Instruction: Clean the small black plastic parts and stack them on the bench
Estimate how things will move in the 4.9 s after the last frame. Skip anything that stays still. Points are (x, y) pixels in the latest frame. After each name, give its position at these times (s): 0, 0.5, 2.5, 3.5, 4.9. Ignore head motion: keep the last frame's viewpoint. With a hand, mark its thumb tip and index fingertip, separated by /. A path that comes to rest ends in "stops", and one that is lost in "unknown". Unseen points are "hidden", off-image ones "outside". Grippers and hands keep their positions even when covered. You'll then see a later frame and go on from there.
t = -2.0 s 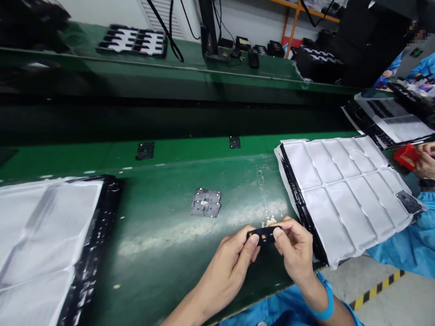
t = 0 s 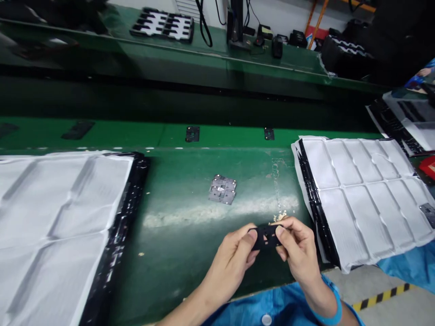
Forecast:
small black plastic plate: (266, 236) (228, 224) (219, 203) stops
small black plastic plate: (193, 133) (193, 133) (282, 240) (290, 230) (282, 228)
left hand: (259, 226)/(250, 252) (218, 219)/(219, 223) unknown
right hand: (276, 225)/(273, 234) (244, 244)/(243, 235) (276, 236)/(274, 236) (289, 224)/(279, 234) (285, 229)/(273, 228)

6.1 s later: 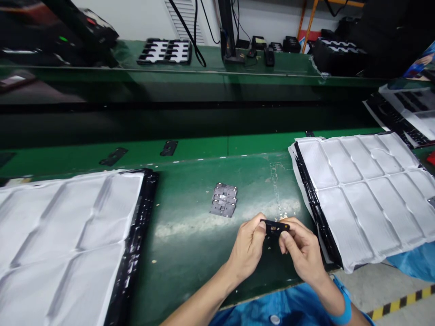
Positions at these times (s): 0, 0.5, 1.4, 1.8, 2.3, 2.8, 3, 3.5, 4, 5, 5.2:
small black plastic plate: (275, 227) (275, 226) (275, 226) (279, 220) (278, 226) (277, 228) (275, 231) (270, 236) (271, 236) (269, 240) (271, 240)
left hand: (263, 219)/(260, 237) (264, 221)/(262, 237) (265, 225)/(264, 238) (274, 228)/(274, 230) (274, 227)/(274, 243) (272, 230)/(274, 244) (269, 233)/(271, 248) (264, 233)/(266, 251) (262, 231)/(262, 251) (260, 235)/(262, 260) (250, 229)/(258, 256)
right hand: (283, 231)/(274, 231) (283, 229)/(276, 230) (285, 228)/(277, 231) (289, 219)/(284, 224) (289, 220)/(281, 220) (287, 220)/(279, 224) (285, 220)/(280, 227) (281, 225)/(275, 229) (281, 229)/(275, 230) (278, 231)/(272, 229) (283, 229)/(275, 230)

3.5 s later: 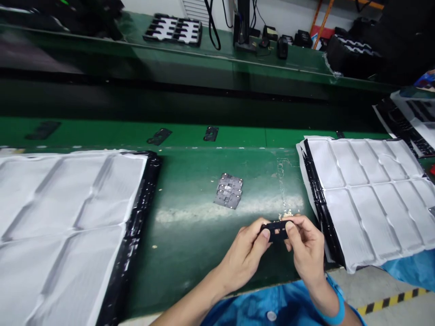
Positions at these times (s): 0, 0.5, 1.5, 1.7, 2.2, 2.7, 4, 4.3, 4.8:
small black plastic plate: (276, 231) (276, 232) (274, 235) (276, 235) (275, 237) (228, 205) hidden hidden hidden
stack of black plastic plates: (229, 191) (229, 191) (229, 191) (229, 191) (229, 191) (229, 191) (245, 215) (286, 223) (426, 214)
left hand: (271, 228)/(270, 246) (268, 226)/(266, 246) (266, 229)/(266, 254) (256, 223)/(261, 250) (268, 236)/(269, 253) (218, 199)/(223, 199) (245, 214)/(241, 204) (285, 221)/(282, 209) (418, 211)/(415, 208)
right hand: (288, 222)/(281, 225) (287, 225)/(280, 226) (284, 227)/(277, 225) (289, 226)/(280, 226) (286, 227)/(279, 234) (254, 229)/(249, 220) (243, 210)/(249, 211) (282, 221)/(286, 222) (427, 216)/(410, 216)

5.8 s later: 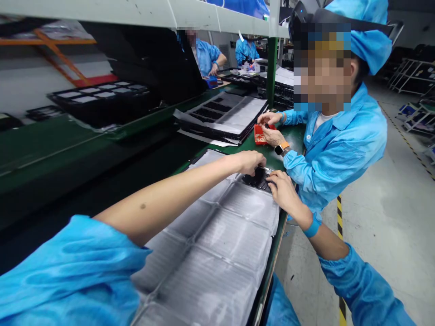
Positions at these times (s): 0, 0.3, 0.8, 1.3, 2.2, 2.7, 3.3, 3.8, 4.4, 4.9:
left hand: (251, 176)/(262, 170) (248, 185)/(255, 172) (252, 183)/(252, 176) (254, 182)/(252, 173) (254, 181)/(253, 169) (253, 175)/(251, 167) (251, 175)/(248, 165) (254, 176)/(251, 170) (242, 173)/(242, 168) (262, 187)/(271, 181)
right hand: (270, 184)/(263, 182) (269, 184)/(259, 181) (266, 179)/(256, 174) (265, 177)/(258, 174) (266, 173)/(257, 166) (266, 171)/(256, 168) (265, 175)/(259, 173) (259, 178)/(257, 177) (300, 206)/(298, 211) (285, 251)/(282, 258)

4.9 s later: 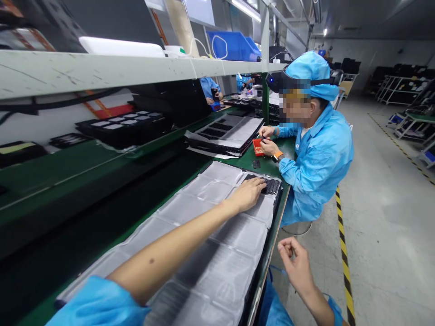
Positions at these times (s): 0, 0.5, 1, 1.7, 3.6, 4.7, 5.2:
stack of black plastic plates: (262, 185) (264, 185) (265, 185) (265, 182) (249, 205) stops
left hand: (259, 191)/(267, 186) (257, 192)/(267, 180) (260, 193)/(271, 180) (260, 185)/(267, 176) outside outside unknown
right hand: (280, 244)/(278, 252) (280, 219)/(278, 224) (279, 220)/(277, 225) (268, 196)/(263, 189) outside outside outside

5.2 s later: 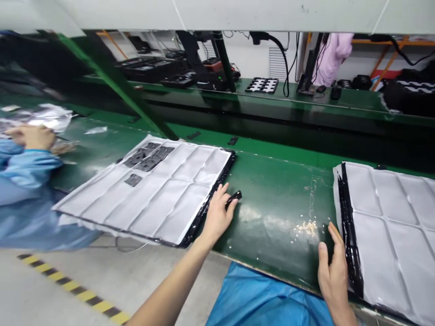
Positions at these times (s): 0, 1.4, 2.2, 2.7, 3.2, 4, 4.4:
small black plastic plate: (234, 197) (287, 196) (299, 196) (278, 204) (280, 221) (289, 229) (293, 233)
left hand: (235, 199)/(233, 205) (287, 194)/(287, 193) (306, 201)/(310, 194) (283, 206)/(281, 208) (283, 224)/(281, 230) unknown
right hand: (324, 245)/(329, 227) (327, 246)/(330, 230) (324, 218)/(333, 205) (307, 214)/(315, 196) (309, 253)/(306, 236) (348, 281)/(333, 288) (301, 233)/(292, 227)

